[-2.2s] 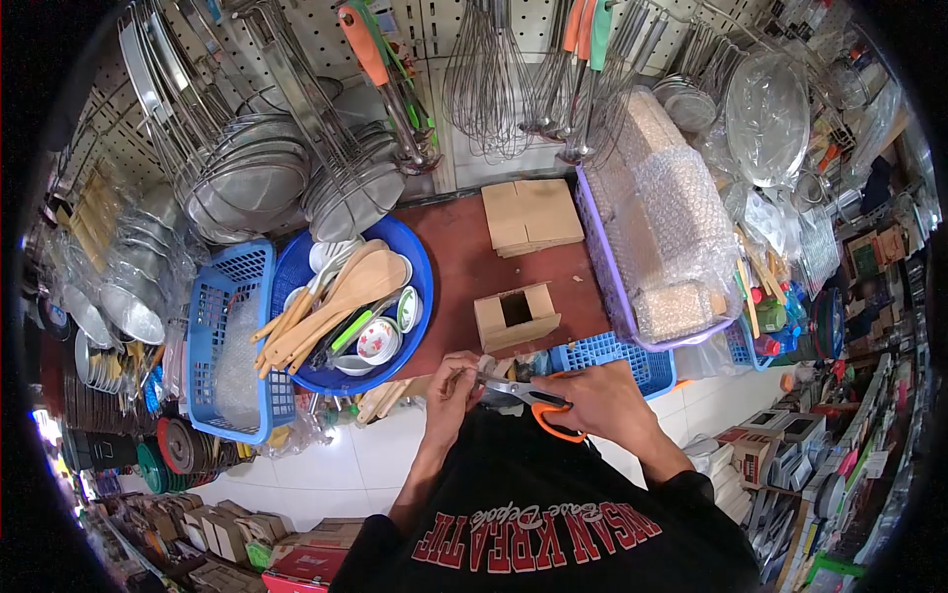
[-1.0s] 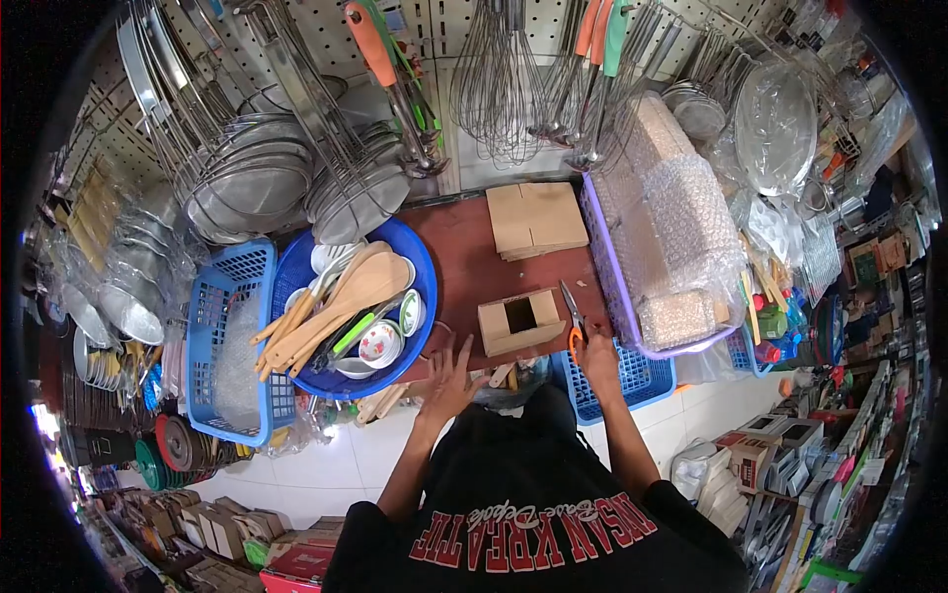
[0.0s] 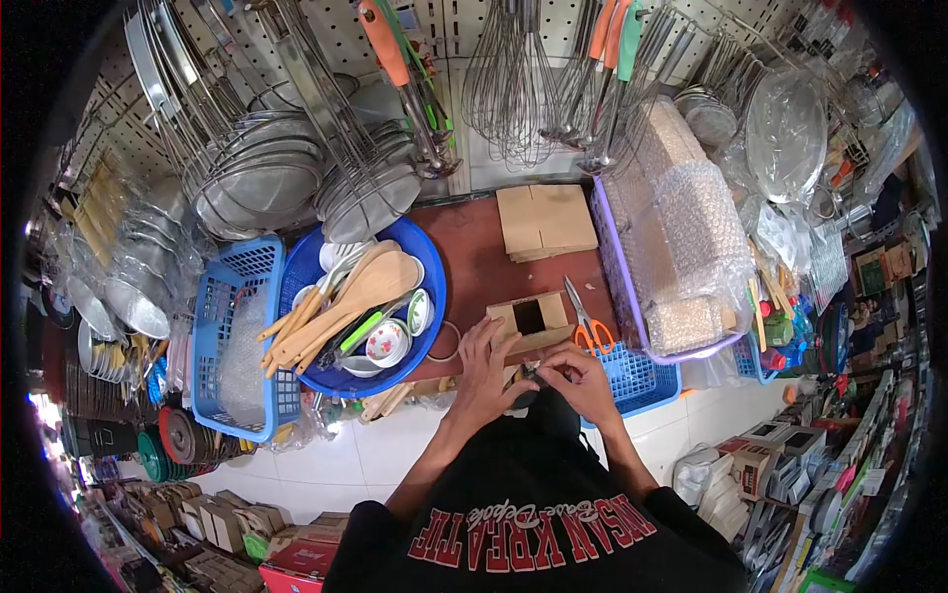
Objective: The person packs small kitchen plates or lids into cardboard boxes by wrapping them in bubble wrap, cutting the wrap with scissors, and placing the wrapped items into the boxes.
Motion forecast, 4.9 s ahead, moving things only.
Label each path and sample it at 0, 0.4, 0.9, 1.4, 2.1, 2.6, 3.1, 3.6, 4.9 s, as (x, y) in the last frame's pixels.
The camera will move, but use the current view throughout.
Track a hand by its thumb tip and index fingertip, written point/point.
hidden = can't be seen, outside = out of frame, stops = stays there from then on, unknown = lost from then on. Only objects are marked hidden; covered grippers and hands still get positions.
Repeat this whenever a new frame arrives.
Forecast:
left hand: (536, 383)/(517, 333) (503, 336)/(496, 308) (496, 337)/(497, 324) (500, 346)/(500, 329) (501, 346)/(506, 333) (501, 348)/(503, 329) (509, 352)/(507, 322) (488, 319)/(503, 320) (523, 336)/(513, 298)
right hand: (543, 374)/(539, 366) (553, 333)/(556, 328) (516, 320)/(519, 314) (508, 322)/(511, 316) (508, 315)/(513, 293) (512, 307)/(514, 289) (527, 293)/(525, 283) (584, 337)/(572, 295) (553, 345)/(544, 296)

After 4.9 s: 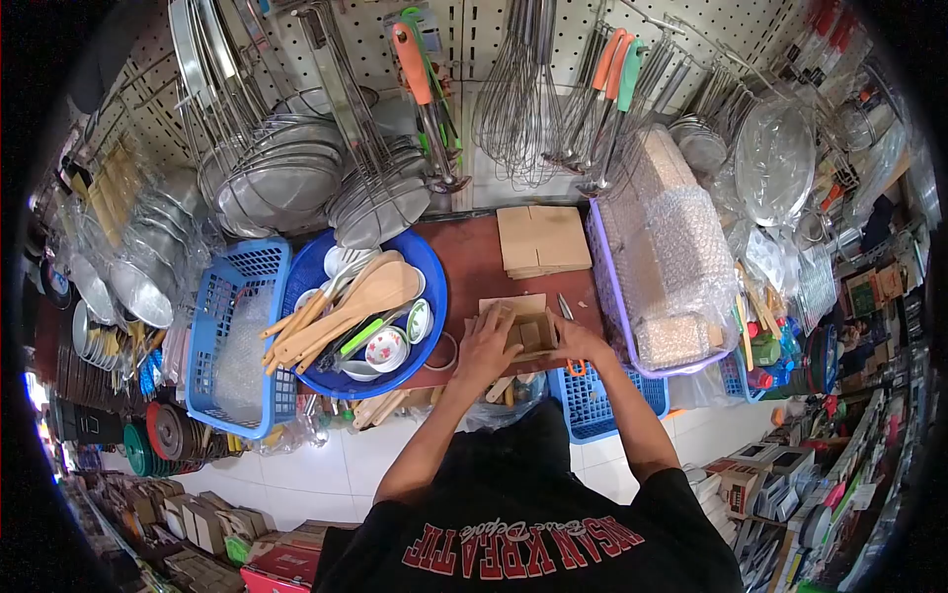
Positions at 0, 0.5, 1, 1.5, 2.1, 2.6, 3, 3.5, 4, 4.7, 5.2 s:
small cardboard box: (518, 328) (515, 331) (518, 338) (519, 338) (510, 347) (508, 348) (508, 348) (508, 348) (508, 348) (519, 317) (515, 305)
stack of small floral dishes: (385, 348) (385, 348) (385, 348) (385, 348) (385, 348) (385, 349) (382, 351) (383, 335) (424, 366) (461, 397) (473, 397)
left hand: (518, 347)/(510, 310) (522, 368)/(503, 311) (518, 369)/(496, 307) (512, 365)/(503, 309) (483, 379)/(483, 354) (355, 362)/(341, 332) (352, 356)/(336, 333) (349, 352)/(339, 337) (413, 375)/(430, 354) (458, 413)/(474, 384) (466, 408)/(485, 387)
right hand: (546, 357)/(539, 310) (511, 337)/(506, 314) (537, 366)/(537, 307) (538, 366)/(535, 311) (531, 360)/(529, 316) (407, 354)/(396, 343) (394, 373)/(386, 357) (388, 333)/(386, 321) (454, 394)/(439, 384) (510, 328)/(513, 309) (508, 316)/(511, 310)

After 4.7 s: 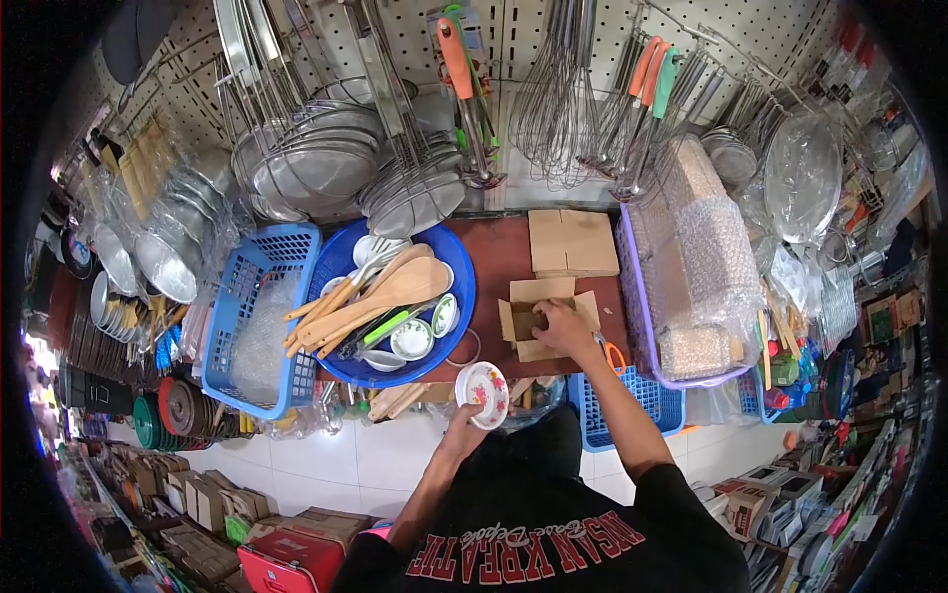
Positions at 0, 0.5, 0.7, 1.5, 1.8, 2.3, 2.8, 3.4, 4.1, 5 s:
stack of small floral dishes: (481, 394) (492, 395) (493, 394) (515, 392) (532, 400) (577, 401) (575, 397) (552, 404) (559, 402) (583, 403)
left hand: (478, 409)/(496, 382) (486, 405)/(506, 385) (487, 397)/(509, 384) (488, 375)/(512, 354) (505, 386)/(514, 369) (475, 360)/(526, 357) (521, 379)/(544, 365) (522, 392)/(548, 383) (517, 381)/(547, 376) (462, 344)/(500, 337)
right hand: (535, 329)/(539, 310) (534, 316)/(538, 310) (534, 309)/(543, 307) (512, 395)/(521, 374) (534, 400)/(548, 379) (576, 399)/(581, 377) (578, 397)/(586, 371) (566, 407)/(579, 384) (568, 401)/(579, 381) (586, 396)/(590, 373)

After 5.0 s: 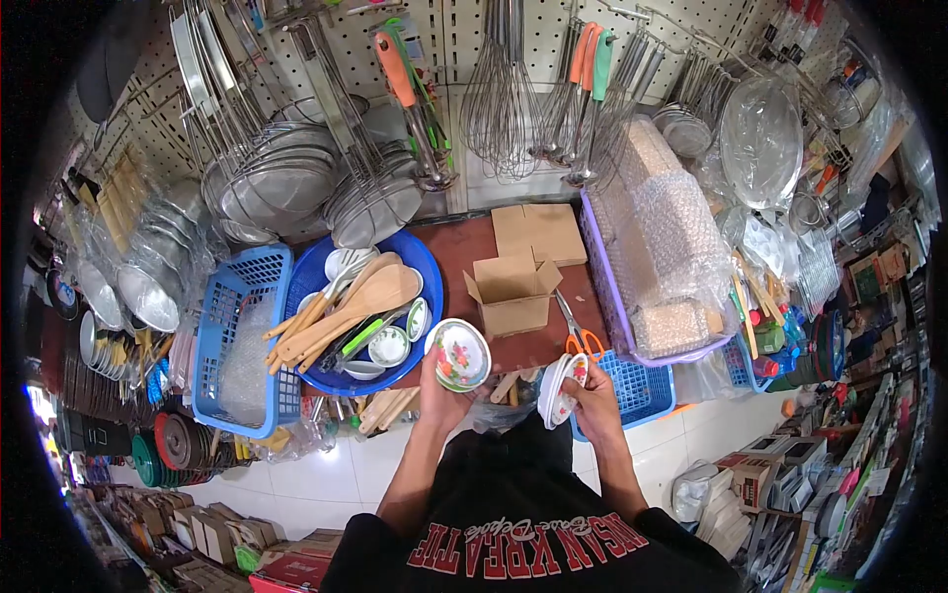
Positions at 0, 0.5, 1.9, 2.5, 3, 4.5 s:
stack of small floral dishes: (561, 390) (555, 382) (529, 379) stops
left hand: (432, 342)/(469, 331) (472, 364)/(482, 358) (494, 375)/(516, 364) (489, 375)/(517, 364) (481, 371)/(509, 363) (500, 372)/(522, 367)
right hand: (560, 381)/(561, 358) (556, 372)/(558, 359) (537, 373)/(545, 360) stops

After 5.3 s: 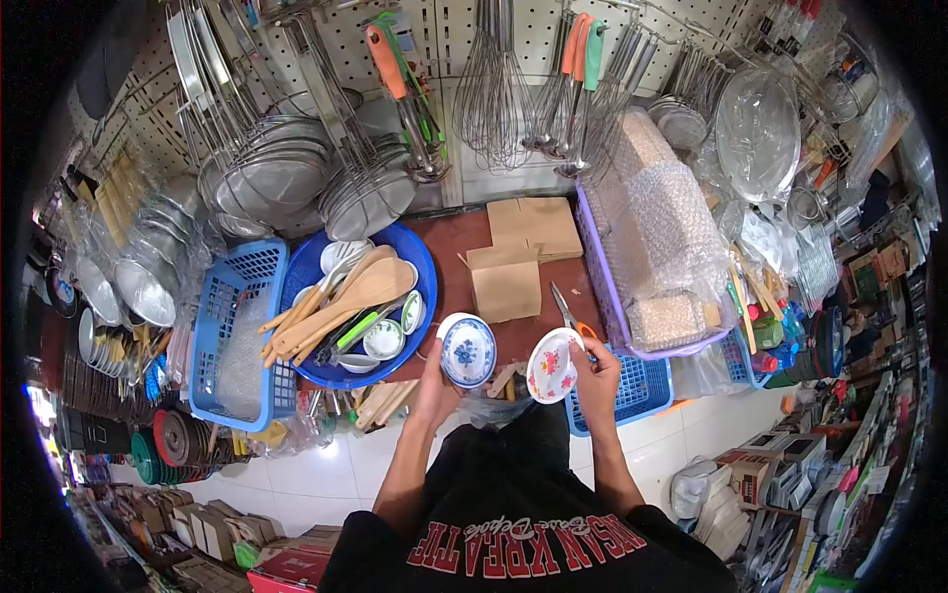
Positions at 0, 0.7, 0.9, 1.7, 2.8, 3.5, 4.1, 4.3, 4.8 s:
small cardboard box: (505, 285) (505, 285) (505, 285) (504, 284) (513, 301) (518, 322) stops
stack of small floral dishes: (552, 366) (510, 358) (519, 370) (559, 319) (552, 329) (587, 332) (504, 329) stops
left hand: (437, 337)/(469, 331) (507, 368)/(504, 340) (511, 378)/(509, 349) (498, 301)/(462, 285) (510, 342)/(488, 311) (497, 359)/(484, 323) (492, 366)/(494, 342) (499, 365)/(492, 330) (505, 353)/(478, 304)
right hand: (570, 344)/(566, 338) (533, 354)/(539, 339) (533, 364)/(544, 343) (565, 315)/(560, 311) (563, 326)/(557, 318) (594, 329)/(589, 321) (512, 328)/(518, 316) (510, 325)/(518, 314) (524, 323)/(525, 324)

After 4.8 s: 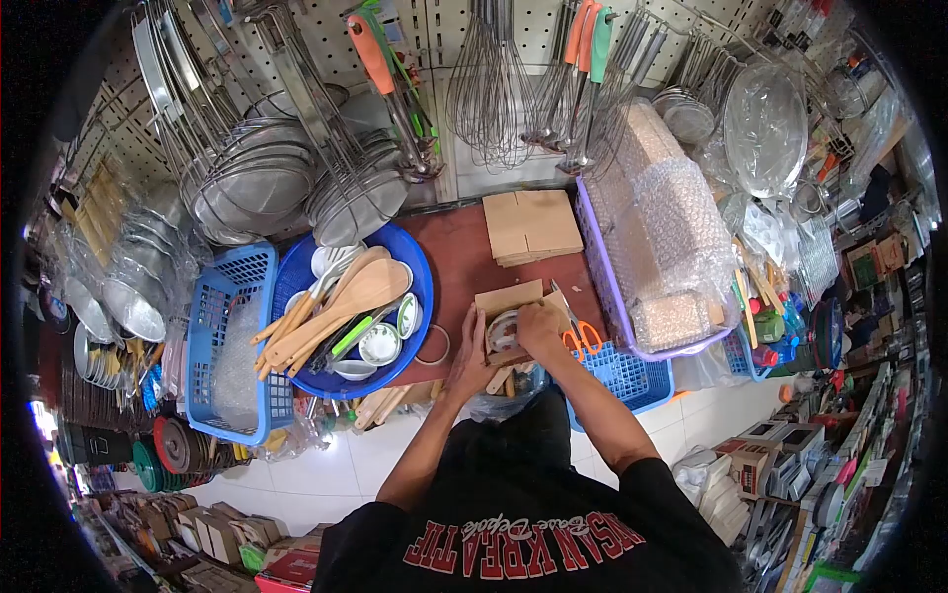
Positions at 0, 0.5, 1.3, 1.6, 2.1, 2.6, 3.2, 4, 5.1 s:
left hand: (506, 356)/(477, 307) (497, 353)/(492, 310) (499, 338)/(486, 314) (498, 339)/(489, 324) (496, 337)/(490, 324) (493, 336)/(492, 325) (492, 342)/(496, 332) (496, 342)/(503, 336) (500, 314)/(491, 296)
right hand: (524, 323)/(525, 324) (565, 303)/(576, 288) (544, 333)/(550, 326) (518, 371)/(524, 363) (514, 369)/(515, 362) (517, 335)/(521, 328) (508, 328)/(510, 321) (506, 317)/(514, 306) (553, 297)/(541, 288)

